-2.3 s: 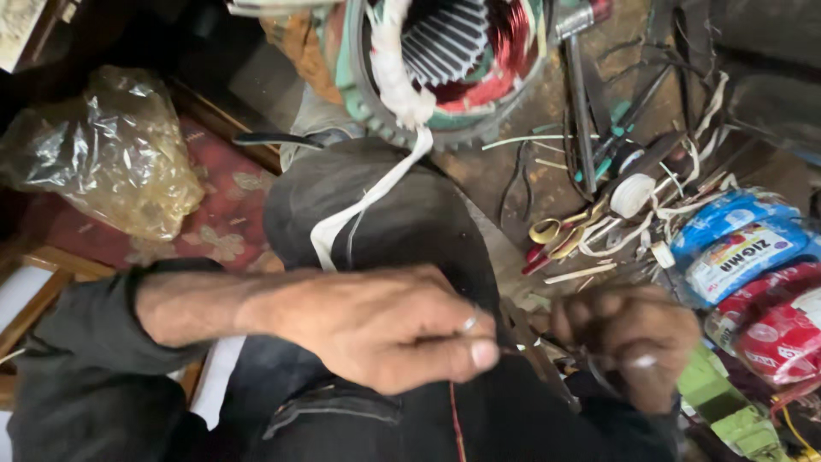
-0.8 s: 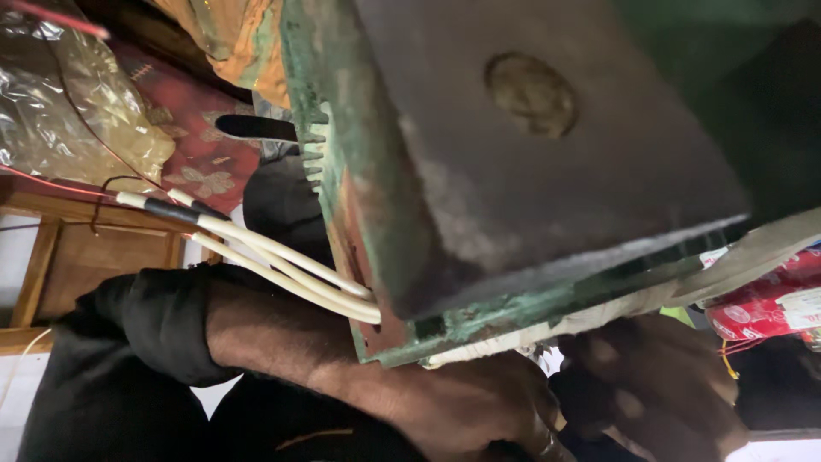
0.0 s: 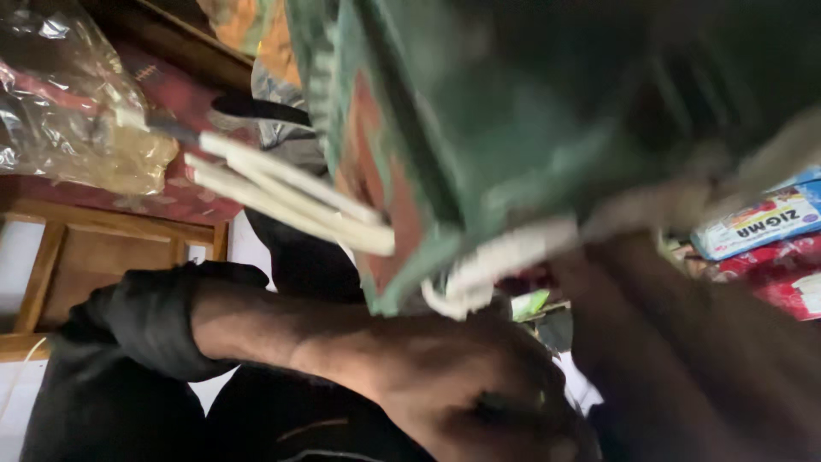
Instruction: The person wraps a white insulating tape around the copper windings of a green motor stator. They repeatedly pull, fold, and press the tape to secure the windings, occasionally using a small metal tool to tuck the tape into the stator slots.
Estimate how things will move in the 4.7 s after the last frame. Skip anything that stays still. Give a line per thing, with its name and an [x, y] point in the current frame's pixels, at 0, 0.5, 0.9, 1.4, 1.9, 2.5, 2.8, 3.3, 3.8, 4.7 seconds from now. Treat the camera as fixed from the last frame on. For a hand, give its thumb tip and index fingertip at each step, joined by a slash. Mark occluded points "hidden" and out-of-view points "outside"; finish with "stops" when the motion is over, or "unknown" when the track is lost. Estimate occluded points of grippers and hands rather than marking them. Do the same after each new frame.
white cloth insulating tape: [452, 303] [441, 316] [406, 293] [493, 203] [480, 379] [589, 365] [571, 342] [608, 247] [560, 196] [588, 180]
thin copper wire needle: hidden [516, 227] hidden hidden hidden [716, 133] hidden hidden hidden hidden
left hand: [540, 449]/[545, 448] [453, 331]/[439, 309] [415, 320]/[421, 292] [527, 219]/[480, 242] [521, 395]/[476, 389] [520, 377]/[544, 350] [540, 368]/[549, 315] [474, 288]/[480, 262] [424, 262]/[449, 244] [447, 257]/[461, 270]
right hand: [582, 344]/[578, 263] [566, 270]/[535, 219] [581, 259]/[551, 216] [587, 232]/[560, 200] [528, 312]/[522, 300] outside [524, 252]/[557, 248] [526, 248]/[517, 225] [499, 256]/[499, 244] [531, 228]/[554, 226]

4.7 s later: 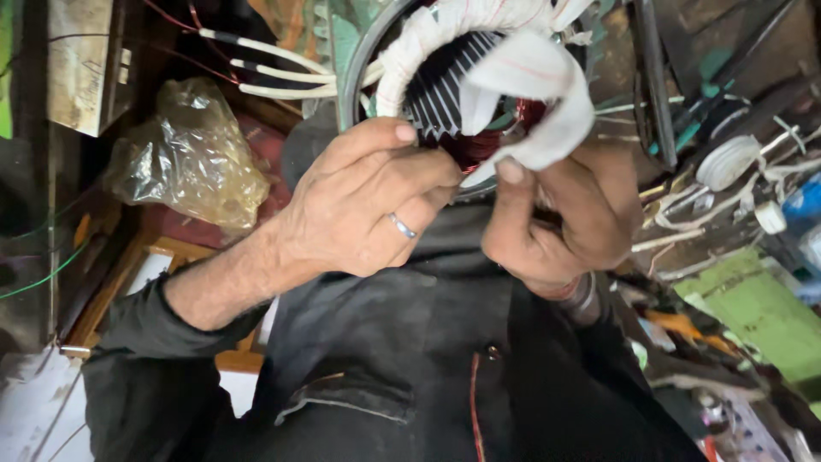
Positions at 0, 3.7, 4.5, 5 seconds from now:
white cloth insulating tape: [552, 96] [561, 177] [607, 205] [536, 199]
left hand: [438, 181]/[446, 183] [533, 121]/[499, 82] [473, 195]/[493, 123] [497, 217]/[460, 107]
right hand: [514, 155]/[529, 143] [628, 102]/[586, 161] [570, 185]/[586, 221] [598, 202]/[567, 209]

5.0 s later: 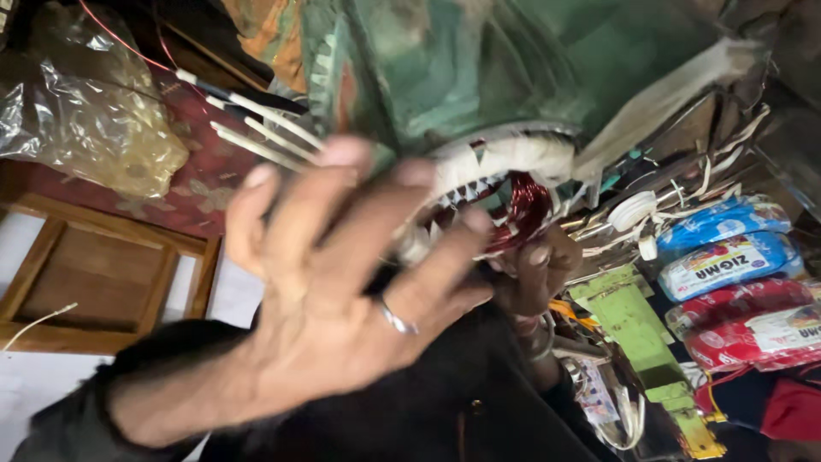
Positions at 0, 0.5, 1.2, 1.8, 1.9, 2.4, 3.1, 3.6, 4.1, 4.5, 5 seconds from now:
white cloth insulating tape: [489, 242] [432, 228] [423, 247] [414, 266] [420, 272] [426, 290] [414, 326] [505, 324] [494, 314] [474, 291] [382, 249]
left hand: [470, 292]/[460, 208] [416, 259]/[410, 213] [476, 270]/[441, 228] [395, 310]/[394, 288] [378, 307]/[400, 292] [379, 259]/[401, 260] [382, 293]/[393, 292] [419, 316]/[433, 305] [379, 306]/[396, 288] [425, 323]/[460, 322] [446, 363]/[449, 346]
right hand: [539, 249]/[510, 244] [496, 268]/[482, 274] [448, 268]/[434, 250] [470, 340]/[451, 332] [469, 388]/[462, 361] [440, 367]/[436, 357] [443, 384]/[434, 356] [597, 319]/[625, 323] [631, 349]/[660, 345] [634, 295]/[606, 302] [519, 274]/[518, 253]

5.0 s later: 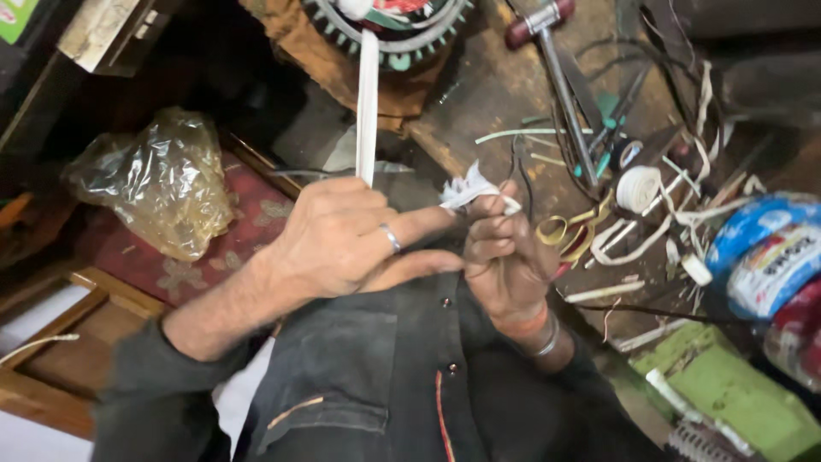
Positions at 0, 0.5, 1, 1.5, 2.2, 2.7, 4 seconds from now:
white cloth insulating tape: [367, 141] [339, 122] [318, 101] [302, 49] [343, 39] [296, 171] [268, 61]
thin copper wire needle: hidden hidden hidden [479, 139] hidden hidden [355, 130]
left hand: [441, 270]/[434, 216] [408, 180]/[410, 162] [461, 176]/[466, 158] [391, 90]/[379, 95] [401, 57]/[441, 41] [397, 51]/[417, 37] [344, 62]/[335, 20]
right hand: [521, 218]/[513, 191] [425, 209]/[409, 211] [511, 185]/[525, 170] [681, 121]/[649, 136] [531, 156]/[550, 130] [422, 126]/[437, 100] [382, 131]/[408, 75]

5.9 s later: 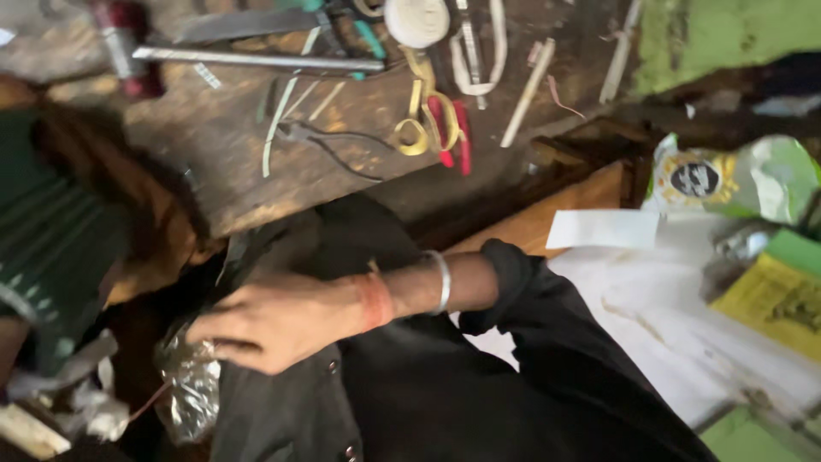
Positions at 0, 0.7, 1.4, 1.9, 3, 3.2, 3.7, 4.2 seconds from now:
white cloth insulating tape: [83, 391] [44, 411] [184, 399] hidden [145, 381] [151, 384] [78, 395] hidden
thin copper wire needle: [151, 402] [129, 379] [188, 299] [169, 316] [177, 316] [169, 312] hidden hidden
right hand: [219, 357]/[190, 344] [174, 327]/[148, 331] [168, 293]/[153, 267] [160, 290]/[126, 282] [237, 310]/[179, 273] [214, 315]/[162, 270] [180, 321]/[133, 321] [260, 271]/[241, 260]

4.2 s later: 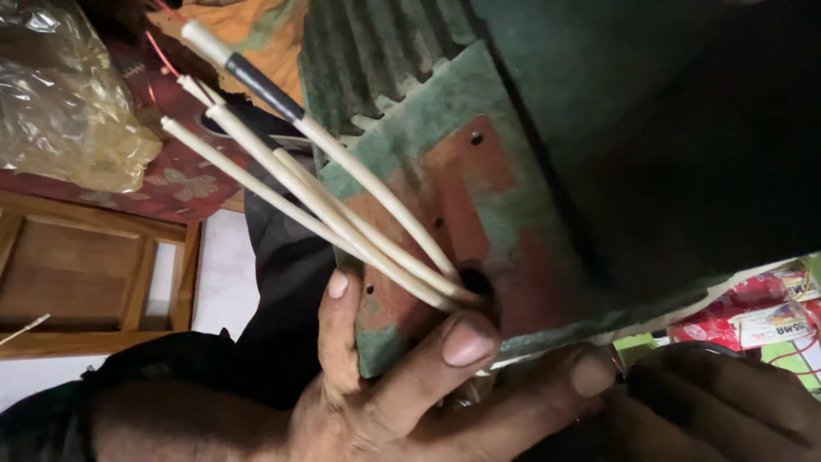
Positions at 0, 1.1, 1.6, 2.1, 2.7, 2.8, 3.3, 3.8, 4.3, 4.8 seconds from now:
white cloth insulating tape: hidden hidden [444, 364] [373, 399] [460, 334] [438, 268] [458, 294] [472, 155] [498, 276] [557, 257]
left hand: [475, 385]/[552, 360] [502, 410]/[566, 357] [434, 331]/[501, 287] [458, 351]/[464, 230] [376, 294]/[475, 237] [351, 287]/[478, 219] [400, 272]/[491, 228] [405, 286]/[483, 232] [419, 302]/[511, 268] [464, 274]/[531, 245]
right hand: [631, 415]/[616, 388] [602, 402]/[612, 375] [541, 282]/[535, 265] [566, 367]/[573, 361] [554, 417]/[568, 394] [602, 371]/[599, 350] outside [695, 301]/[717, 298] [506, 295]/[511, 306] [564, 276]/[586, 277]

